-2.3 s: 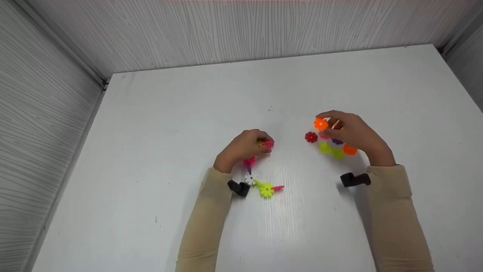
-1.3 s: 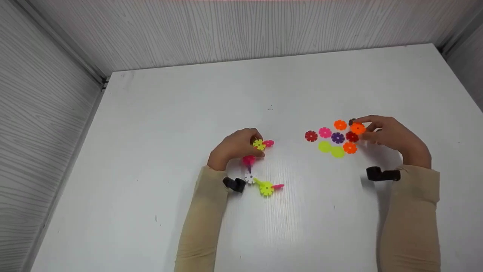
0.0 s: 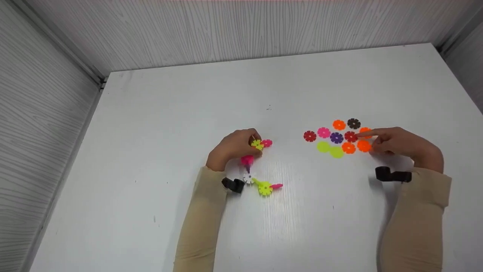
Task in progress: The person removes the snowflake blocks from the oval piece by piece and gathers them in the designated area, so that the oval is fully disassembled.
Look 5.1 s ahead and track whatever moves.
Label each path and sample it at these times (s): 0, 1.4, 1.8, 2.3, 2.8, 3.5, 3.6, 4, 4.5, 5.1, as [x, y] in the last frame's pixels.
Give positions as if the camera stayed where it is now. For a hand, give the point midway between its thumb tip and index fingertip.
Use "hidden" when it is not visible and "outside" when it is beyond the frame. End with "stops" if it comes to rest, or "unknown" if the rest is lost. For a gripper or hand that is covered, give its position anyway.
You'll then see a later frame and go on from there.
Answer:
pink snowflake block: [266, 143] [276, 142] [282, 143] [286, 143] [286, 142] [286, 141] [286, 141] [289, 141] [296, 134] [324, 118]
yellow snowflake block: [257, 145] [266, 142] [272, 142] [276, 144] [277, 143] [277, 141] [277, 141] [275, 140] stops
pink snowflake block: [248, 160] [253, 156] [258, 156] [262, 158] [263, 158] [262, 157] [262, 157] [259, 155] stops
purple snowflake block: [248, 169] [248, 162] [254, 162] [259, 164] [259, 164] [259, 163] [257, 162] stops
left hand: [258, 143] [266, 141] [273, 141] [276, 142] [276, 142] [277, 141] [277, 141] [274, 140] stops
right hand: [362, 140] [311, 128] [292, 133] [281, 142] [281, 142] [282, 142] [282, 142] [283, 141] [291, 130] [321, 113]

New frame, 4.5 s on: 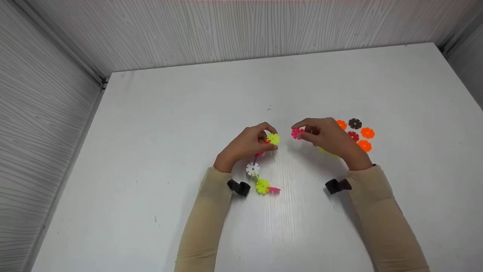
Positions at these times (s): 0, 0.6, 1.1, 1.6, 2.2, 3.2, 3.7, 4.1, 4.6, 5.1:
pink snowflake block: [297, 134] [325, 118] [343, 114] [361, 111] [390, 113] [389, 130] stops
right hand: [292, 130] [322, 113] [340, 109] [360, 106] [390, 107] [387, 124] [386, 125] [390, 116] [352, 108] [309, 117]

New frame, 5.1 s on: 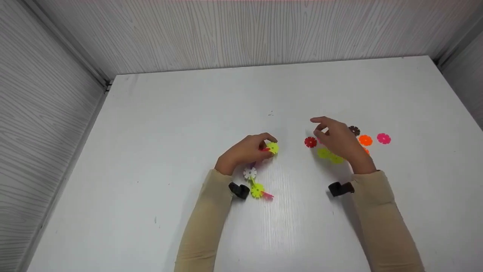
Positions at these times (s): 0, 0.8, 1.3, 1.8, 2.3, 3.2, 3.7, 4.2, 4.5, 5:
yellow snowflake block: [272, 148] [273, 149] [277, 149] [279, 149] [280, 149] [288, 142] [309, 128] [342, 120] [368, 128] [383, 143]
pink snowflake block: hidden [260, 162] [261, 161] hidden hidden hidden [258, 148] stops
left hand: [271, 145] [271, 146] [271, 147] [270, 148] [270, 146] [268, 148] [260, 147] [255, 147] stops
right hand: [309, 124] [274, 147] [274, 146] [276, 147] [277, 145] [285, 140] [305, 126] [338, 119] [363, 126] [377, 140]

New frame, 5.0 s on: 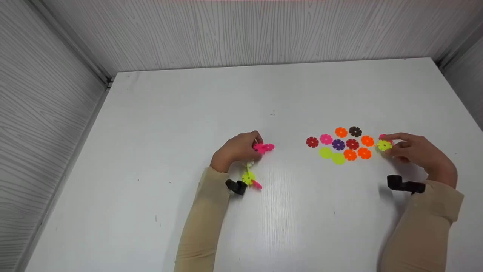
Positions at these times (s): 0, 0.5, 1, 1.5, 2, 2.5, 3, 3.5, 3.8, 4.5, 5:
chain of linked snowflake blocks: [249, 171] [250, 171] [250, 170] [254, 170] [254, 167] [255, 164] [255, 163] [259, 163] [259, 162] [255, 162] [254, 162]
pink snowflake block: [269, 147] [270, 146] [269, 145] [276, 148] [282, 149] [287, 151] [286, 149] [288, 146] [288, 144] [296, 142] [312, 142]
pink snowflake block: [260, 148] [260, 148] [260, 146] [267, 151] [272, 149] [276, 149] [277, 147] [279, 148] [278, 146] [275, 145] [274, 146]
left hand: [257, 146] [257, 146] [259, 146] [266, 150] [272, 148] [277, 147] [274, 146] [276, 147] [277, 145] [274, 144] [273, 145]
right hand: [378, 141] [378, 145] [377, 141] [349, 129] [324, 129] [292, 143] [285, 143] [282, 147] [282, 146] [290, 138] [311, 137]

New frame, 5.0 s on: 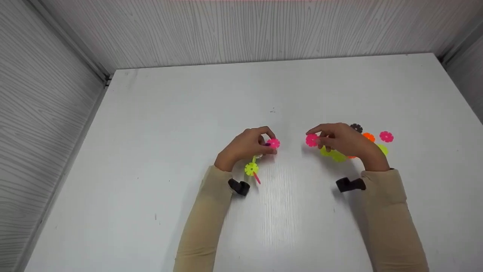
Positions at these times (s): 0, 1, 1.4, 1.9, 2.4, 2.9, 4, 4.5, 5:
chain of linked snowflake blocks: [254, 160] [252, 162] [253, 162] [255, 161] [256, 162] [256, 164] hidden hidden [243, 164]
pink snowflake block: [312, 140] [312, 152] [309, 154] stops
pink snowflake block: [274, 144] [275, 146] [276, 147] [278, 145] [281, 145] [284, 148] [297, 146] [307, 146] [318, 157]
purple snowflake block: [267, 144] [269, 147] [270, 147] [272, 144] [274, 145] [277, 146] [271, 141] stops
right hand: [311, 135] [312, 144] [309, 144] [297, 138] [283, 143] [281, 144] [294, 142] [305, 141] [316, 150]

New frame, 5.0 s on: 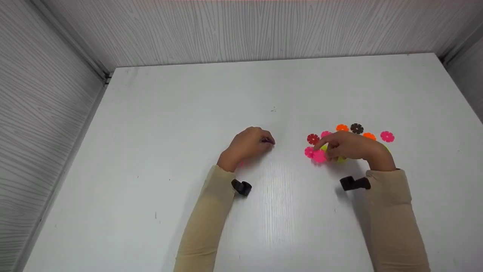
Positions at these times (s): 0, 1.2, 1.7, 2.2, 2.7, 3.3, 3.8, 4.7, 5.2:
chain of linked snowflake blocks: [243, 163] [247, 155] [252, 154] [266, 152] [273, 153] [274, 153] [273, 152] [269, 149] [268, 150]
purple snowflake block: [269, 141] [267, 143] [270, 140] [286, 143] [291, 143] [292, 141] [291, 139] [315, 135] [325, 141]
left hand: [269, 141] [261, 141] [261, 140] [277, 141] [282, 141] [283, 141] [282, 139] [277, 139] [276, 140]
right hand: [317, 149] [320, 150] [318, 139] [301, 138] [289, 141] [287, 140] [287, 139] [311, 132] [324, 136]

